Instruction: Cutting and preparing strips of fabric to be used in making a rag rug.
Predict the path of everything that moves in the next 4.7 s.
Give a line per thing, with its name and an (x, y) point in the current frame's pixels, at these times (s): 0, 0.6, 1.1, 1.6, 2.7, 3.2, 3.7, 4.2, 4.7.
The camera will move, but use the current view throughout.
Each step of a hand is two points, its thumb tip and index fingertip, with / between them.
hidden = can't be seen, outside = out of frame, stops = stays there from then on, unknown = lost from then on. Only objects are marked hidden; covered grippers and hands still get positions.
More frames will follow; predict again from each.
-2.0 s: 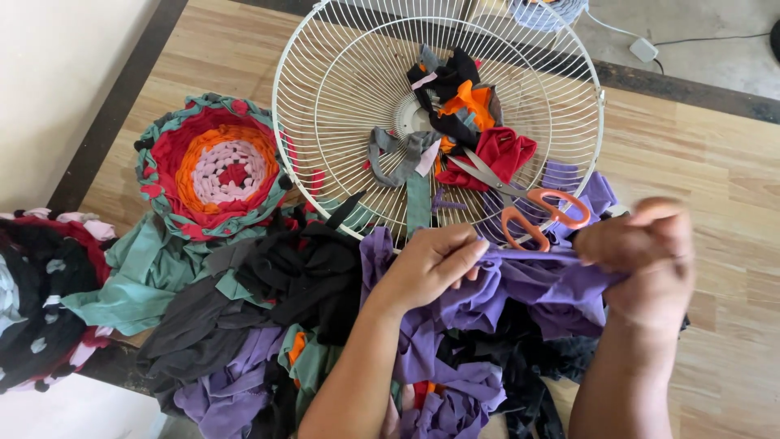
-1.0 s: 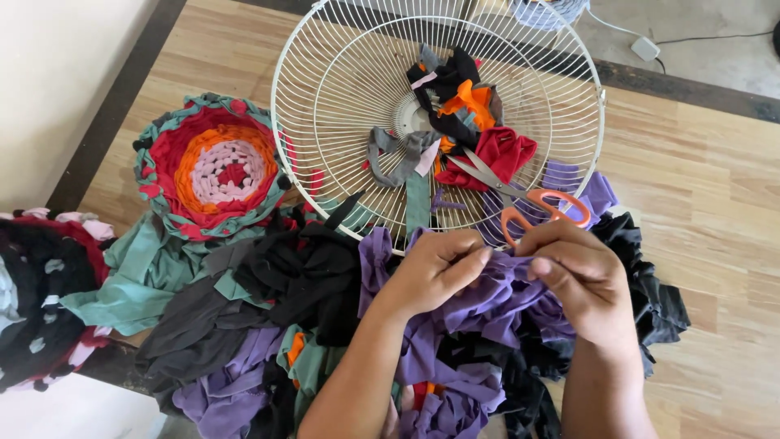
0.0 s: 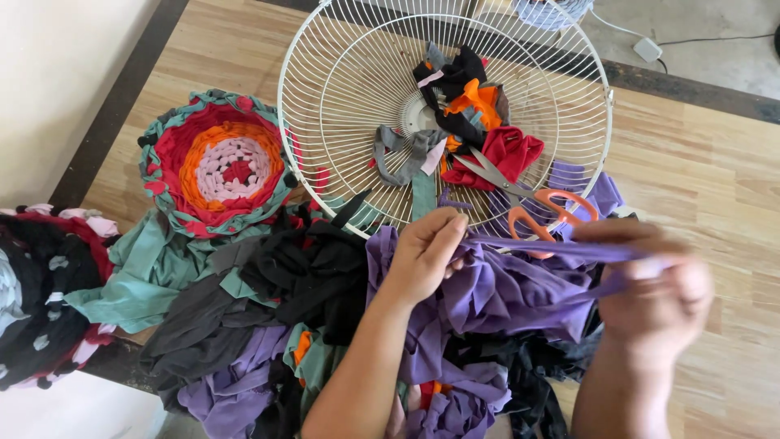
long purple fabric strip: (518, 271) (507, 279) (559, 238) (504, 256) (491, 278) (507, 264) (513, 261) (496, 271) (499, 268)
left hand: (463, 222)/(465, 241) (497, 263)/(488, 269) (413, 204)/(417, 196) (438, 225)/(431, 208) (487, 236)/(468, 247) (455, 213)/(450, 222) (460, 220)/(457, 231) (493, 242)/(476, 242) (494, 237)/(492, 226)
right hand: (636, 262)/(615, 265) (520, 286)/(527, 249) (778, 244)/(737, 265) (589, 244)/(574, 258) (504, 273)/(517, 228) (587, 245)/(605, 206) (596, 283)/(584, 286) (497, 262)/(513, 238) (509, 253)/(524, 249)

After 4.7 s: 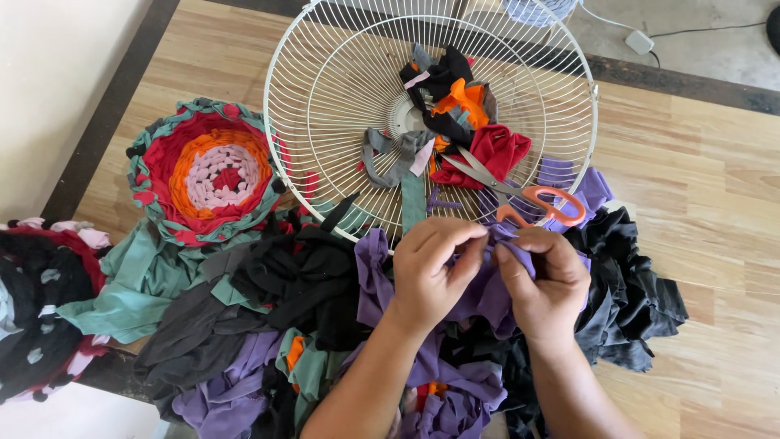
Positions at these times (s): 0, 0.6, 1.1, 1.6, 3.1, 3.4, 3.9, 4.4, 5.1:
left hand: (483, 237)/(480, 226) (483, 239)/(491, 235) (491, 241)/(484, 228) (498, 251)/(495, 239) (475, 239)/(465, 257) (469, 232)/(461, 243) (477, 234)/(471, 252) (474, 235)/(467, 256) (487, 259)/(482, 246)
right hand: (500, 253)/(515, 248) (525, 258)/(527, 250) (511, 253)/(521, 251) (518, 252)/(534, 238) (507, 262)/(513, 260) (527, 251)/(532, 246) (522, 239)/(523, 227) (524, 252)/(506, 236) (520, 245)/(507, 232)

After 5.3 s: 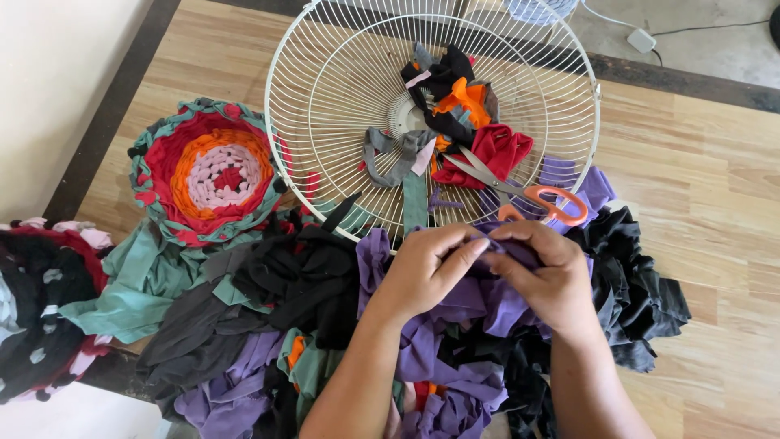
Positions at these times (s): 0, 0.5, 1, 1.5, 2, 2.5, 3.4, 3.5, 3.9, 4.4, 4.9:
long purple fabric strip: (495, 271) (490, 265) (488, 265) (498, 262) (500, 249) (503, 263) (493, 267) (495, 267) (486, 270) (493, 262) (491, 263)
left hand: (484, 249)/(482, 244) (472, 244)/(483, 259) (466, 236)/(469, 257) (465, 243)/(457, 266) (419, 215)/(430, 234) (483, 249)/(490, 240) (475, 239)/(482, 238) (475, 240)/(480, 239) (482, 239)/(478, 233) (475, 237)/(482, 237) (476, 238)/(481, 240)
right hand: (492, 263)/(502, 234) (523, 253)/(508, 239) (521, 249)/(514, 235) (535, 242)/(525, 239) (601, 219)/(573, 238) (541, 242)/(529, 249) (507, 252)/(508, 249) (510, 249)/(511, 248) (493, 253)/(509, 244) (507, 247)/(506, 244) (506, 245)/(508, 238)

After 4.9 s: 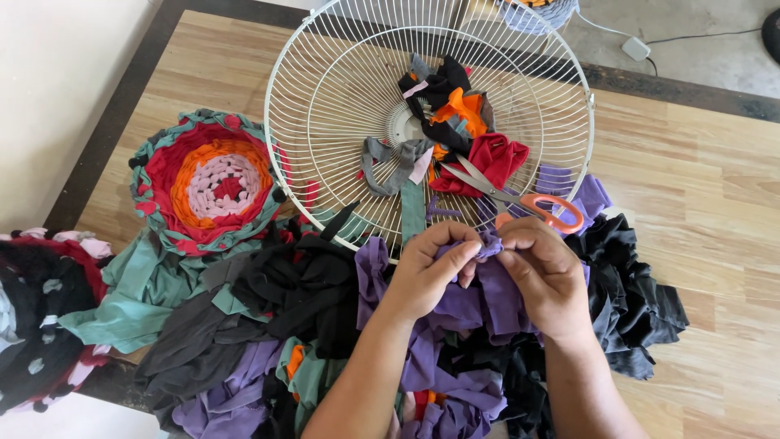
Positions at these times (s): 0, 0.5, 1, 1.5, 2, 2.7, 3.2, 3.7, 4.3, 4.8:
left hand: (472, 246)/(477, 248) (484, 256)/(485, 250) (492, 252)/(486, 240) (480, 253)/(481, 250) (489, 251)/(483, 241) (486, 255)/(485, 247) (485, 261)/(487, 252) (458, 242)/(432, 265) (410, 228)/(410, 232) (398, 216)/(412, 209)
right hand: (502, 253)/(503, 246) (510, 264)/(506, 258) (509, 259)/(511, 253) (511, 261)/(511, 252) (500, 257)/(509, 247) (517, 261)/(518, 251) (504, 280)/(502, 226) (552, 253)/(533, 259) (543, 265)/(532, 252) (577, 264)/(556, 239)

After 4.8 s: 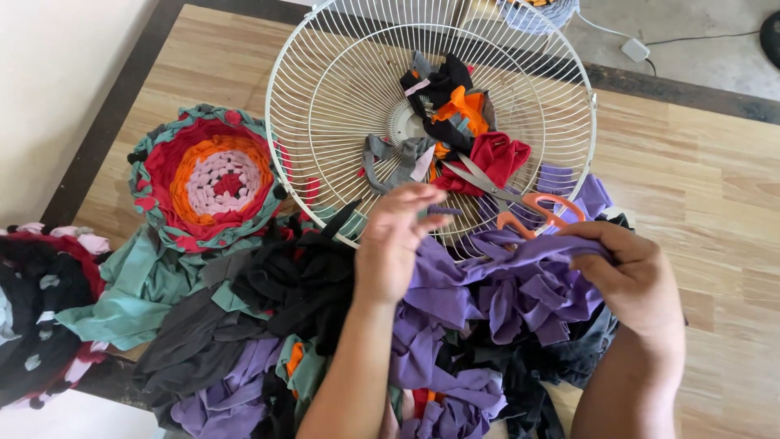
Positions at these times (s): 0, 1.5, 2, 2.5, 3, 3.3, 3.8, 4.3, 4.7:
long purple fabric strip: (500, 274) (508, 272) (484, 273) (438, 263) (453, 269) (492, 275) (415, 267) (428, 282) (383, 278)
left hand: (402, 214)/(415, 207) (490, 273)/(497, 258) (467, 273)/(457, 207) (372, 210)/(383, 197) (444, 241)/(450, 210) (488, 297)/(492, 217) (392, 224)/(393, 202) (440, 286)/(444, 227) (408, 258)/(385, 226)
right hand: (578, 263)/(557, 239) (537, 280)/(533, 254) (551, 273)/(541, 251) (515, 280)/(515, 262) (512, 278)/(512, 252) (536, 261)/(535, 249) (466, 329)/(458, 285) (499, 279)/(492, 233) (422, 347)/(416, 313)

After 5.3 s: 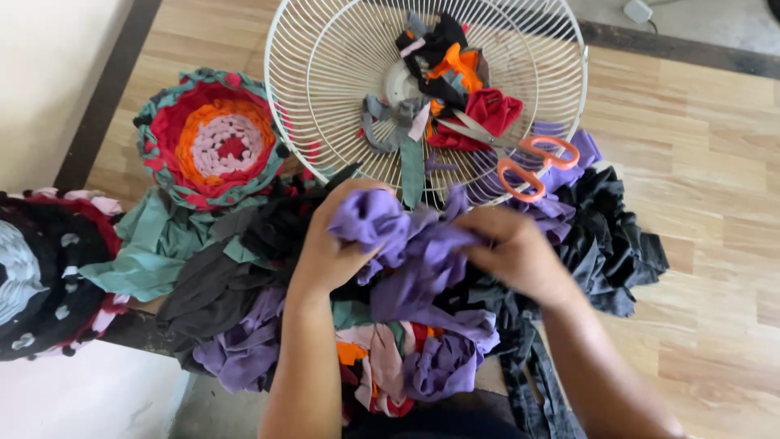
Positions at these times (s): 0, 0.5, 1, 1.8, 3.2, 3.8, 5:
long purple fabric strip: (400, 241) (420, 197) (464, 236) (321, 182) (409, 240) (364, 222) (389, 219)
left hand: (385, 236)/(375, 188) (450, 208)/(417, 162) (486, 284)/(474, 223) (336, 187)/(303, 152) (422, 281)/(430, 205) (383, 250)/(403, 193) (374, 216)/(367, 198)
right hand: (460, 260)/(451, 235) (454, 292)/(452, 213) (487, 209)/(484, 178) (505, 255)/(498, 239) (489, 241)/(473, 219) (478, 281)/(462, 250) (514, 249)/(503, 216)

